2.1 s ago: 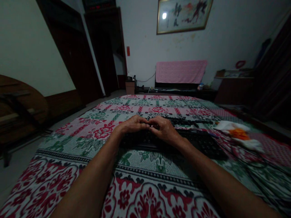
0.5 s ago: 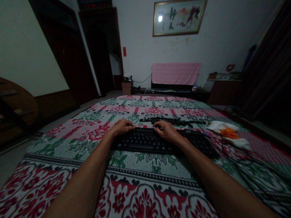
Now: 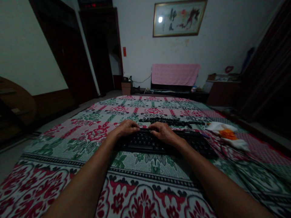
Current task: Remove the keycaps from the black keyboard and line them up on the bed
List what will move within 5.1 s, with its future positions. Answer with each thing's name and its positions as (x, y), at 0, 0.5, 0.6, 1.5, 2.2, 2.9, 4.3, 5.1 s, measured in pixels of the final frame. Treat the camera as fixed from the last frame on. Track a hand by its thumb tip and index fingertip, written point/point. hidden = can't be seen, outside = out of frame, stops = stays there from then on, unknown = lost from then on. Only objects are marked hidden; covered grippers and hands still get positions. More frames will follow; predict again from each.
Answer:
black keycap: (148, 128) (149, 129) (149, 129) (150, 129) (152, 128) (152, 128) (151, 122) (149, 125)
right hand: (153, 131)/(148, 128) (153, 132)/(149, 129) (153, 132)/(149, 129) (153, 130)/(150, 128) (154, 131)/(151, 128) (154, 131)/(151, 128) (153, 123)/(150, 121) (153, 125)/(150, 123)

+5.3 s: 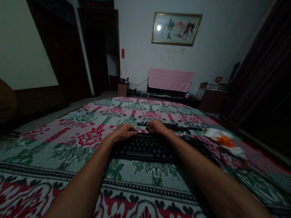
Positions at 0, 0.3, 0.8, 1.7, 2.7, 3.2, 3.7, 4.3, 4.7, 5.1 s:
thin metal prying tool: hidden hidden hidden (135, 121) (133, 128) (131, 127) (131, 127) (131, 126) stops
left hand: (136, 133)/(138, 133) (136, 133)/(137, 133) (135, 133)/(137, 133) (140, 121)/(139, 125) (132, 125)/(135, 128) (131, 124)/(134, 127) (131, 124)/(134, 128) (130, 122)/(133, 125) stops
right hand: (150, 129)/(147, 128) (151, 128)/(148, 129) (144, 140)/(140, 139) (157, 141)/(153, 140) (156, 144)/(152, 142) (153, 146)/(150, 145) (157, 137)/(154, 138) (154, 141)/(151, 145) stops

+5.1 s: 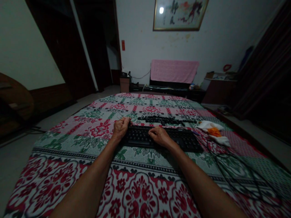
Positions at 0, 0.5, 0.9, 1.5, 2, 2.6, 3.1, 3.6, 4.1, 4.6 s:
thin metal prying tool: (130, 121) (130, 121) (130, 122) (129, 122) (129, 121) (125, 119) stops
left hand: (129, 118)/(132, 121) (128, 118)/(131, 121) (129, 118)/(131, 121) (128, 118)/(130, 122) (129, 118)/(131, 121) (125, 116)/(127, 119) (125, 116)/(127, 119) (122, 116)/(125, 118) (124, 116)/(126, 118) (125, 116)/(127, 119)

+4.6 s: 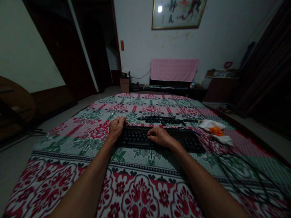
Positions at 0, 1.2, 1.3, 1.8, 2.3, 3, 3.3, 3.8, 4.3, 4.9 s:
black keycap: hidden (152, 128) (153, 124) (145, 126) (151, 122) (146, 120) (147, 120) (149, 122) stops
thin metal prying tool: (124, 121) (133, 121) (134, 121) hidden hidden hidden hidden hidden hidden hidden
left hand: (124, 117)/(127, 120) (133, 118)/(136, 121) (134, 118)/(137, 121) (145, 121)/(148, 120) (133, 123)/(134, 120) (128, 126)/(130, 128) (122, 125)/(125, 124) (121, 130)/(125, 125) (125, 131)/(127, 124) (125, 132)/(126, 124)
right hand: (149, 137)/(148, 138) (153, 128)/(152, 131) (155, 125)/(152, 127) (145, 131)/(143, 125) (150, 126)/(149, 123) (145, 120)/(146, 119) (147, 122)/(147, 120) (149, 123)/(149, 122) stops

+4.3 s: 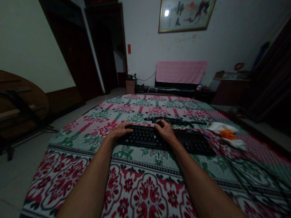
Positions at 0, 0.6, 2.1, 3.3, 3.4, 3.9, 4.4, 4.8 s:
left hand: (133, 130)/(134, 124) (132, 131)/(134, 124) (139, 132)/(135, 125) (136, 129)/(136, 125) stops

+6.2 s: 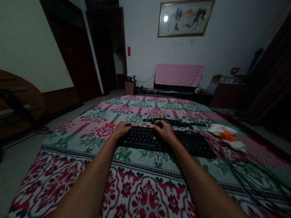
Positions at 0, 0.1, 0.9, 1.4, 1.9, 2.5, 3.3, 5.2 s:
left hand: (131, 127)/(133, 124) (133, 127)/(135, 125) (132, 129)/(136, 127) (132, 129)/(137, 126) (132, 128)/(136, 126) (129, 130)/(134, 125) (130, 134)/(136, 126) unknown
right hand: (155, 126)/(155, 124) (154, 126)/(154, 123) (148, 128)/(148, 128) (147, 130)/(145, 129) (147, 126)/(146, 126) (146, 127)/(146, 128) (147, 126)/(147, 129) (151, 125)/(151, 128)

